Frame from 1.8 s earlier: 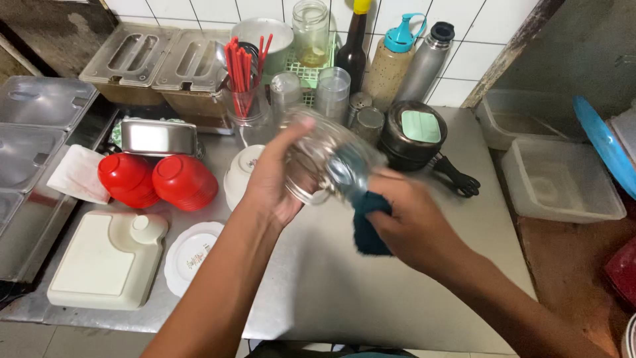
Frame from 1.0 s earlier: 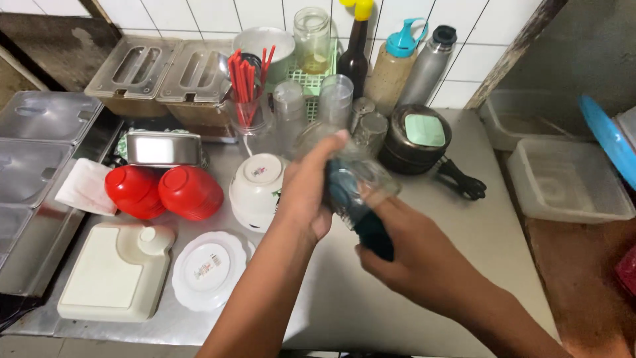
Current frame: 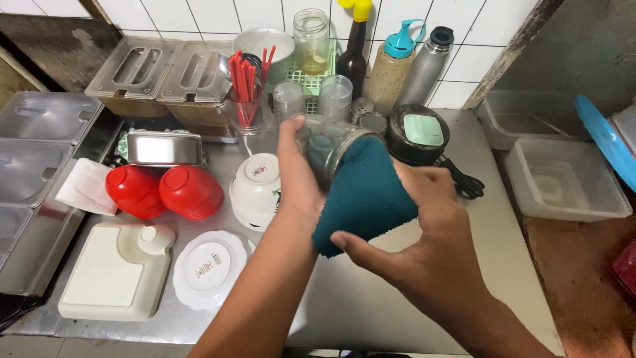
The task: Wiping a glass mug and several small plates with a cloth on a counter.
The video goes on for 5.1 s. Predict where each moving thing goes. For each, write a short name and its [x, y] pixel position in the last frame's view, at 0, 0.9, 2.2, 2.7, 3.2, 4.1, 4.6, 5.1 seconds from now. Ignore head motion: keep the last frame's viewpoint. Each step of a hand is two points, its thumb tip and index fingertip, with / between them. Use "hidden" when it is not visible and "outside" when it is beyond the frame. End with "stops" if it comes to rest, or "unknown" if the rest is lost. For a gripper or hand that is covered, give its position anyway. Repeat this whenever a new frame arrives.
large patterned glass mug: [330, 151] [354, 146] [343, 169] [336, 184] [321, 186] [315, 167] [267, 151] [291, 153]
dark teal cloth: [362, 195] [362, 192] [383, 191] [353, 207] [334, 218] [340, 206] [400, 156] [349, 146]
left hand: [299, 115]/[335, 118] [325, 101]/[349, 108] [302, 135]/[330, 135] [305, 136]/[328, 157] [307, 142]/[305, 143] [302, 127]/[318, 139] [228, 113]/[270, 118] [260, 106]/[299, 128]
right hand: [346, 242]/[382, 161] [361, 231]/[355, 183] [368, 194]/[355, 197] [362, 222]/[332, 183] [348, 236]/[323, 171] [338, 212]/[326, 201] [467, 172]/[413, 177] [334, 183]/[333, 180]

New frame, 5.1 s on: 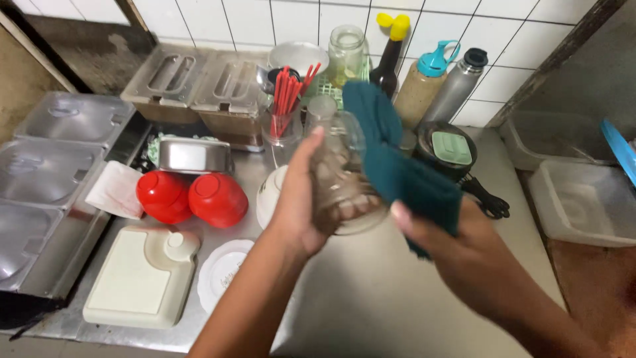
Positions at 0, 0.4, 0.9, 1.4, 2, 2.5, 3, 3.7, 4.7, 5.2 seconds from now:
large patterned glass mug: [343, 177] [336, 194] [342, 224] [353, 202] [387, 198] [378, 198] [368, 194] [371, 232] [396, 213] [342, 199]
dark teal cloth: [405, 174] [396, 202] [412, 204] [434, 226] [440, 196] [434, 220] [439, 180] [393, 195] [424, 191] [372, 216]
left hand: [316, 131]/[350, 152] [319, 146]/[354, 159] [350, 170]/[368, 201] [342, 150]/[372, 176] [411, 178]/[392, 170] [384, 166]/[365, 167] [344, 138]/[380, 160] [361, 178]/[392, 191] [387, 169]/[389, 176] [334, 159]/[392, 173]
right hand: [392, 212]/[383, 206] [387, 229]/[381, 183] [411, 235]/[394, 203] [425, 231]/[424, 204] [444, 169]/[433, 172] [422, 199]/[435, 174] [466, 173]/[449, 149] [416, 184]/[396, 153] [457, 172]/[406, 171] [381, 228]/[389, 166]

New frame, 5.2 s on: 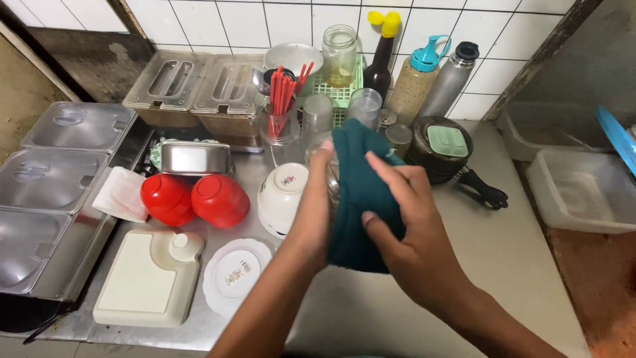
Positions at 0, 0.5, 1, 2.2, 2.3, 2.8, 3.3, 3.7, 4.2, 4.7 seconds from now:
large patterned glass mug: [333, 184] [354, 189] [356, 197] [333, 143] [365, 153] [355, 127] [339, 134] [328, 119] [402, 149] [396, 158]
dark teal cloth: [362, 199] [385, 178] [387, 186] [365, 166] [401, 159] [395, 162] [388, 174] [399, 192] [426, 210] [449, 146]
left hand: [324, 144]/[381, 158] [359, 146]/[380, 160] [351, 150]/[388, 164] [307, 121]/[358, 130] [312, 126]/[360, 133] [365, 112]/[384, 118] [363, 118]/[370, 111] [379, 113]/[316, 97] [436, 181]/[371, 109] [409, 205]/[395, 118]
right hand: [371, 210]/[377, 150] [379, 193]/[389, 146] [408, 177]/[410, 138] [364, 206]/[382, 132] [398, 168]/[422, 111] [400, 177]/[428, 111] [392, 179]/[400, 129] [418, 174]/[390, 168] [426, 181]/[385, 180] [478, 122]/[462, 113]

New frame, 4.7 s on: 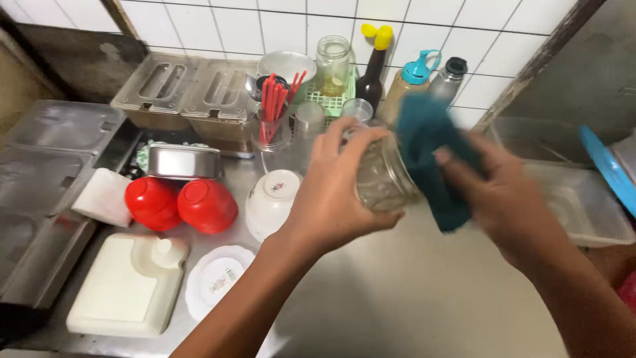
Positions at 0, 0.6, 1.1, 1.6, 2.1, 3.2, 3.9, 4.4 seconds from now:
large patterned glass mug: [383, 171] [396, 241] [398, 307] [464, 266] [487, 249] [523, 252] [454, 238] [475, 235]
dark teal cloth: [435, 159] [451, 226] [460, 246] [502, 263] [549, 245] [551, 275] [525, 251] [523, 239]
left hand: [395, 218]/[382, 131] [411, 285]/[386, 188] [403, 288]/[428, 275] [434, 223]/[449, 228] [469, 217]/[463, 248] [530, 275]/[465, 198] [428, 222]/[441, 223] [517, 253]/[456, 189]
right hand: [463, 137]/[449, 127] [426, 223]/[427, 213] [456, 260]/[444, 222] [502, 269]/[482, 255] [535, 245]/[521, 233] [538, 253]/[502, 247] [521, 238]/[520, 222] [534, 248]/[526, 198]

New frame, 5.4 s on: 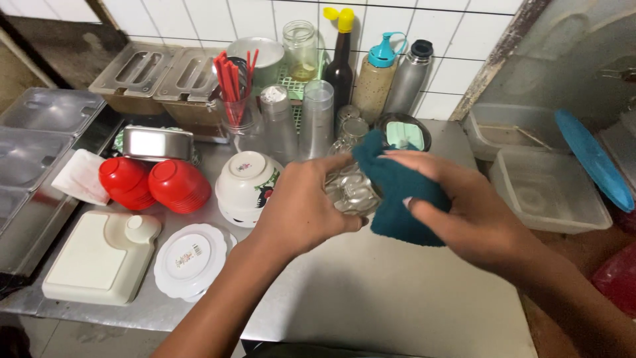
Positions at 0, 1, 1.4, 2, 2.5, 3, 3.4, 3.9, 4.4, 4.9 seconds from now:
large patterned glass mug: [353, 191] [369, 244] [336, 236] [317, 231] [323, 229] [314, 195] [324, 224] [322, 214] [329, 216] [339, 227]
dark teal cloth: [402, 197] [384, 209] [375, 234] [375, 236] [378, 217] [372, 203] [357, 210] [380, 223] [390, 229] [393, 255]
left hand: [357, 222]/[348, 158] [330, 200]/[358, 203] [314, 190]/[355, 202] [305, 184]/[337, 207] [315, 179]/[343, 205] [284, 162]/[322, 175] [325, 178]/[334, 189] [321, 165]/[321, 181] [335, 176]/[339, 185] [360, 196]/[328, 179]
right hand: [415, 211]/[385, 163] [374, 205]/[365, 161] [377, 223]/[366, 185] [380, 230]/[359, 202] [383, 222]/[366, 196] [383, 187]/[365, 165] [353, 201]/[350, 169] [366, 197]/[362, 197] [377, 189]/[371, 212] [374, 226]/[371, 222]

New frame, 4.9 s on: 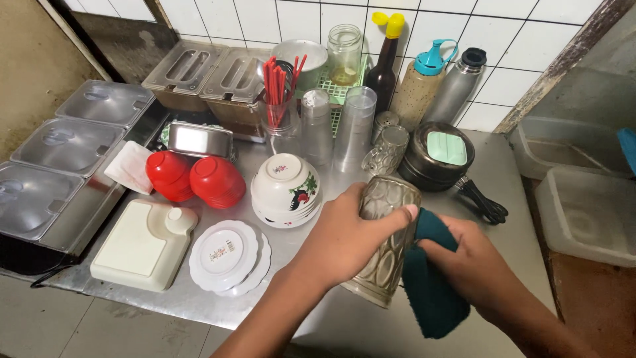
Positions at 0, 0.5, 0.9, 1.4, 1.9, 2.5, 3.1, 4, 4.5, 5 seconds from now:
large patterned glass mug: [382, 241] [388, 239] [382, 245] [379, 215] [382, 219] [387, 219] [367, 238] [372, 247] [370, 246] [367, 254]
dark teal cloth: [433, 273] [459, 263] [439, 272] [450, 237] [437, 263] [459, 277] [437, 207] [462, 236] [456, 240] [450, 241]
left hand: [408, 212]/[370, 191] [393, 198]/[404, 190] [402, 212]/[393, 204] [379, 172]/[385, 176] [406, 185]/[372, 167] [389, 169]/[405, 183] [359, 181]/[395, 211] [408, 257]/[384, 221] [397, 267]/[384, 224] [397, 288]/[387, 235]
right hand: [415, 241]/[410, 237] [443, 224]/[433, 225] [423, 239]/[413, 239] [451, 215]/[443, 230] [428, 230]/[415, 238] [453, 233]/[433, 224] [444, 194]/[428, 189] [435, 207]/[439, 218] [429, 210]/[432, 211] [427, 221]/[432, 222]

